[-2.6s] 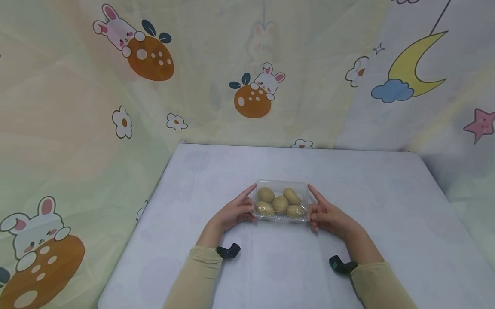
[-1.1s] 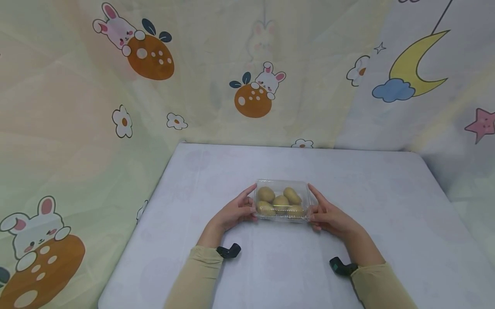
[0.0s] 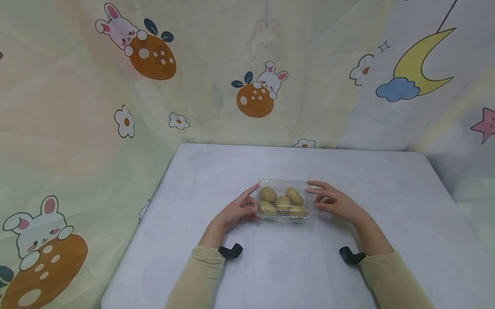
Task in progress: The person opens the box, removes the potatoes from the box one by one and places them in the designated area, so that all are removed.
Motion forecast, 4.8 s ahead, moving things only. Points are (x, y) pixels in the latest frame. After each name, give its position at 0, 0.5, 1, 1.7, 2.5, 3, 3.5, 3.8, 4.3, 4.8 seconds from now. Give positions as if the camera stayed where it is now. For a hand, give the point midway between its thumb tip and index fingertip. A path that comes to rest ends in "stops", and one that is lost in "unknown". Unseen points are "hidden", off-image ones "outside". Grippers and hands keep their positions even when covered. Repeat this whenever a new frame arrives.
clear plastic clamshell box: (285, 200) (284, 200) (284, 199) (285, 196) (284, 190) stops
right hand: (312, 199) (311, 201) (312, 192) (313, 181) (310, 165) (310, 161) (313, 161) (313, 162) (311, 163) (309, 167)

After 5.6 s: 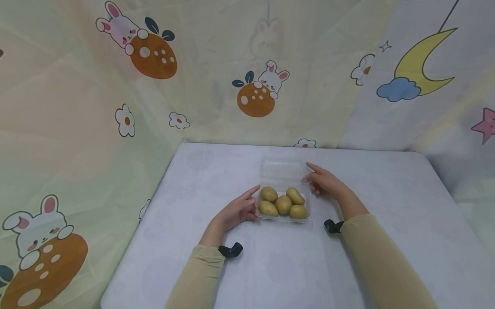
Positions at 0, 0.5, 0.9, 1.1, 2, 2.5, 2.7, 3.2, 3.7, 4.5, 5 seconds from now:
oblong yellow potato: (295, 196) (295, 196) (295, 196) (295, 196) (294, 197) (294, 196) (294, 196) (294, 192) (299, 189) (319, 186) (326, 191)
right hand: (309, 170) (311, 168) (306, 177) (302, 186) (295, 196) (294, 196) (294, 196) (295, 193) (300, 189) (321, 186) (329, 191)

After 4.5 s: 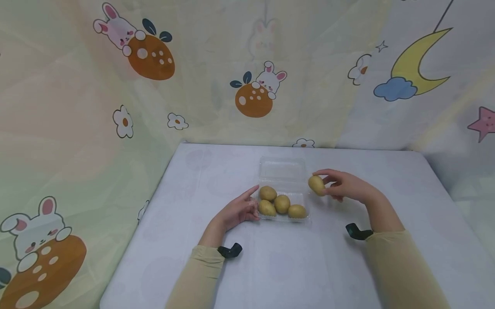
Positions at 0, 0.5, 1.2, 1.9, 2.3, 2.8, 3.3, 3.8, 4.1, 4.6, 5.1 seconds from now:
oblong yellow potato: (317, 185) (324, 191) (324, 195) stops
right hand: (319, 185) (327, 190) (326, 194) (326, 194) (326, 194) (326, 195) (325, 195) (329, 189) (327, 185) (310, 197) (301, 207)

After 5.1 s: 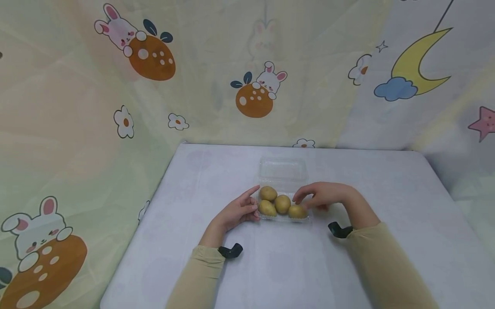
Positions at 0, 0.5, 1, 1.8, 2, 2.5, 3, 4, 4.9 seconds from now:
oval yellow potato: (298, 211) (298, 212) (297, 211) (299, 206) (301, 200) (314, 194) (333, 190) (341, 193) (340, 193)
right hand: (301, 207) (300, 213) (300, 213) (302, 206) (304, 201) (319, 194) (336, 189) (345, 190) (344, 191)

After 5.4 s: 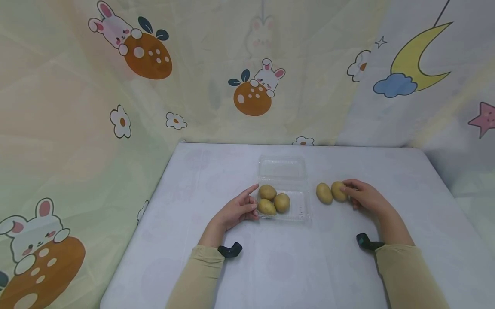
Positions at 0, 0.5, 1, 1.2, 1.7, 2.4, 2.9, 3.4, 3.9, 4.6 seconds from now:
right hand: (344, 187) (341, 188) (340, 191) (340, 192) (340, 191) (341, 190) (341, 182) (323, 183) (304, 193) (292, 193)

